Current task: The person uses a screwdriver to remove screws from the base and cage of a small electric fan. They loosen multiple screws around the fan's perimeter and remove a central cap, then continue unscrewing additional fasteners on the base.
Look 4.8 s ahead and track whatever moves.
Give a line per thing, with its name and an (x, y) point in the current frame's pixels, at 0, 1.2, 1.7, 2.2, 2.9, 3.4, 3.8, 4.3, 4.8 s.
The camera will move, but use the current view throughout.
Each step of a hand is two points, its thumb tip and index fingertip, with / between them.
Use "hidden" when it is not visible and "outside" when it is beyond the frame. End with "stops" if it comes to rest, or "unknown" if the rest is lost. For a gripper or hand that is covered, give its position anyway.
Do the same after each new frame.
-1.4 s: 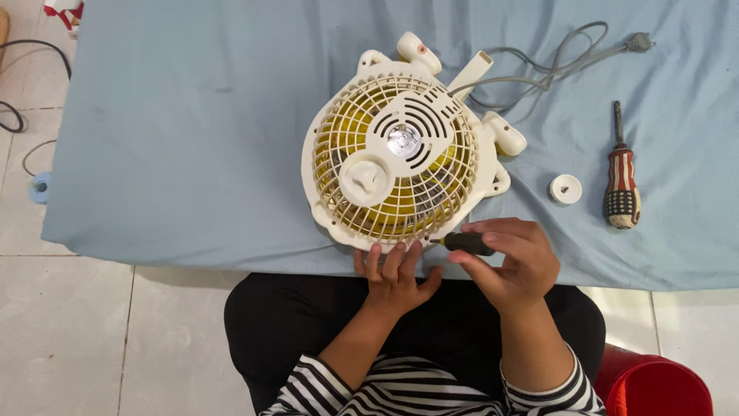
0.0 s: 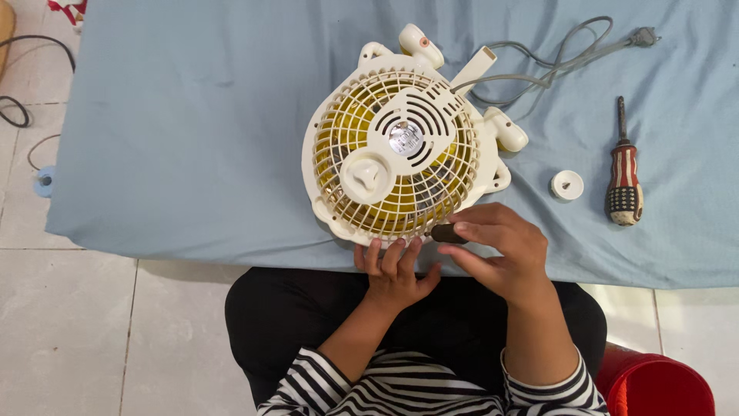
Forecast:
small black-handled screwdriver: (446, 233) (442, 242) (438, 244) (434, 243) (436, 239) stops
left hand: (439, 262)/(417, 239) (444, 247)/(448, 213) (448, 245)/(442, 229) (456, 246)/(434, 224) (454, 237)/(433, 216) (444, 240)/(438, 224) (438, 247)/(438, 229) (435, 249)/(437, 227) (440, 246)/(435, 222)
right hand: (439, 249)/(460, 227) (442, 256)/(452, 236) (448, 258)/(447, 244) (444, 250)/(438, 235) (441, 244)/(441, 227) (437, 253)/(439, 239) (443, 245)/(437, 234) (441, 244)/(436, 231) (436, 244)/(439, 228)

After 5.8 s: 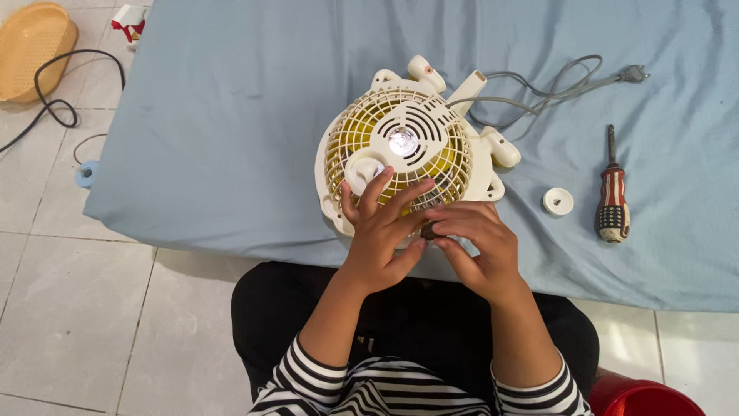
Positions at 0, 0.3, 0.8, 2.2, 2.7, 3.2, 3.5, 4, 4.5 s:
right hand: (434, 239)/(439, 228) (421, 250)/(437, 235) (424, 246)/(436, 232) (427, 237)/(448, 223) (432, 234)/(452, 224) (428, 234)/(444, 222) (444, 229)/(446, 219) stops

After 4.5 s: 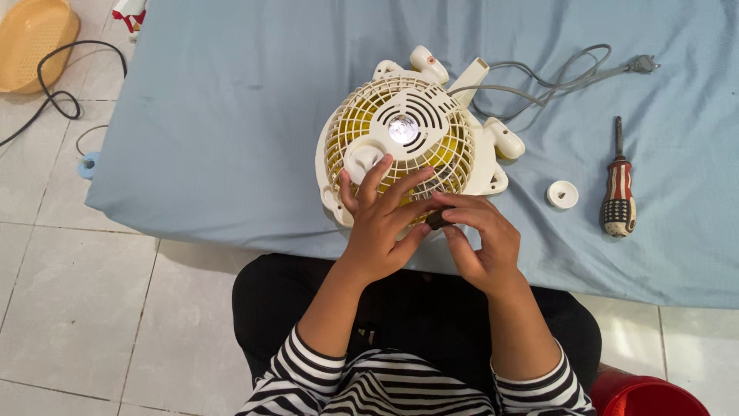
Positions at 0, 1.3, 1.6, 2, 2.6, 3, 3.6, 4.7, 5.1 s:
right hand: (445, 225)/(450, 215) (430, 230)/(443, 213) (436, 227)/(445, 208) (429, 233)/(444, 210) (442, 226)/(446, 206) (443, 227)/(447, 207) (444, 227)/(448, 210) (442, 228)/(447, 211) (438, 230)/(450, 212)

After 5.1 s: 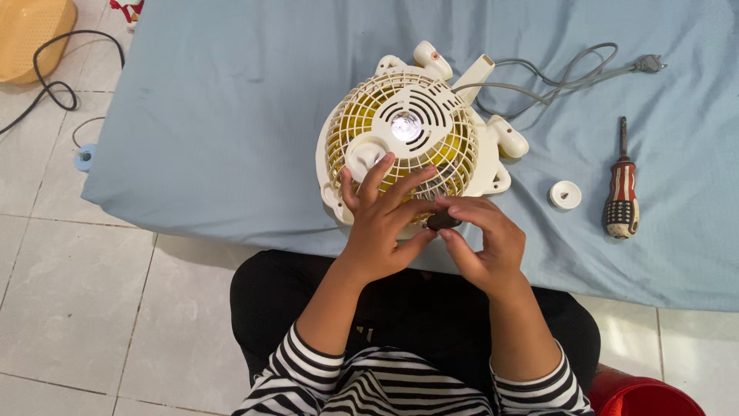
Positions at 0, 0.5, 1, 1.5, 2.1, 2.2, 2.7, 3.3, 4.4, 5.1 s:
small black-handled screwdriver: (441, 220) (440, 217) (440, 218) (440, 219) (447, 223) (448, 223) (452, 221) (463, 217) (678, 217) (676, 314)
screwdriver with American flag handle: (624, 184) (624, 184) (624, 184) (624, 184) (624, 184) (624, 184) (624, 184) (624, 184) (624, 184) (587, 309)
left hand: (436, 230)/(435, 214) (425, 227)/(438, 207) (423, 226)/(440, 205) (422, 227)/(438, 206) (320, 195)/(314, 182) (330, 195)/(319, 177) (337, 194)/(323, 167) (333, 193)/(321, 167) (406, 256)/(413, 244) (489, 292)/(485, 263)
right hand: (439, 228)/(452, 210) (442, 224)/(452, 206) (447, 225)/(449, 207) (449, 226)/(449, 208) (449, 235)/(465, 216) (439, 232)/(465, 214) (445, 224)/(464, 207) (470, 222)/(479, 202) (616, 211)/(679, 195) (636, 353)/(640, 309)

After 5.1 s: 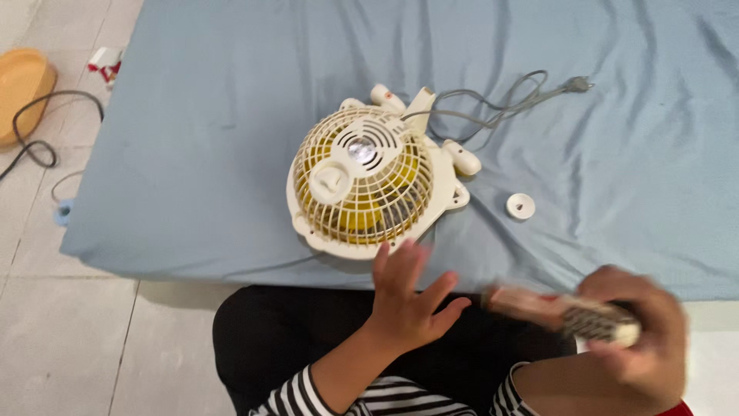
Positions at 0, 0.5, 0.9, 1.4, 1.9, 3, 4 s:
small black-handled screwdriver: (621, 307) (483, 226) hidden hidden hidden hidden hidden
screwdriver with American flag handle: (543, 310) (473, 253) (441, 223) (438, 228) (437, 224) (429, 230) (597, 217)
small metal screw: hidden hidden hidden hidden hidden (401, 251) (472, 269)
left hand: (456, 302)/(447, 275) (432, 287)/(436, 278) (414, 266)/(431, 267) (401, 255)/(426, 262) (402, 256)/(426, 263) (399, 255)/(426, 263) (458, 269)/(470, 263)
right hand: (591, 348)/(592, 305) (444, 278)/(494, 213) (414, 238)/(458, 184) (413, 244)/(458, 185) (411, 241)/(454, 179) (412, 257)/(440, 191) (612, 230)/(629, 171)

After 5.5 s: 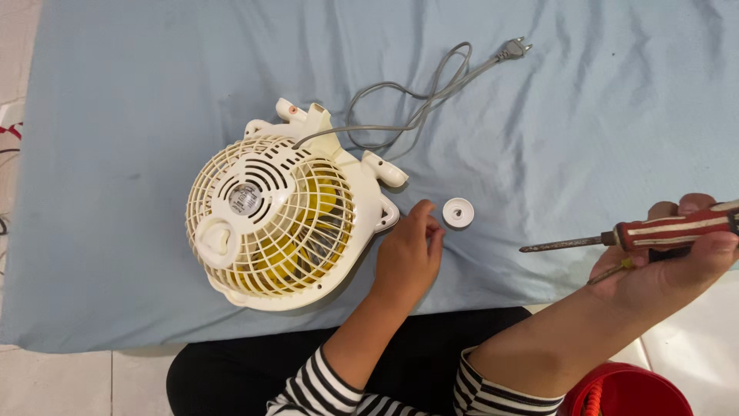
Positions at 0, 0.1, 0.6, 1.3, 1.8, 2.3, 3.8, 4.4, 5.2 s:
small white electric fan with yellow blades and grey cord: (277, 216) (277, 216) (277, 216) (277, 216) (277, 216) (299, 215) (285, 250) (313, 222) (302, 226)
small black-handled screwdriver: (641, 260) (636, 260) (630, 255) (585, 198) (604, 156) (402, 225) (193, 216) (282, 109) (390, 246)
screwdriver with American flag handle: (664, 232) (659, 231) (656, 226) (595, 156) (543, 131) stops
left hand: (443, 233)/(432, 206) (440, 230)/(428, 207) (447, 220)/(450, 193) (415, 289)/(415, 281) (220, 289)/(202, 277) (214, 208)/(230, 193) (307, 285)/(307, 269) (325, 312)/(348, 306) (261, 295)/(253, 265)
right hand: (722, 238)/(693, 222) (714, 236)/(696, 215) (698, 229)/(732, 193) (625, 158)/(679, 168) (586, 148)/(631, 124) (379, 234)/(390, 206) (188, 219)/(184, 206) (286, 132)/(271, 109) (371, 241)/(379, 212)

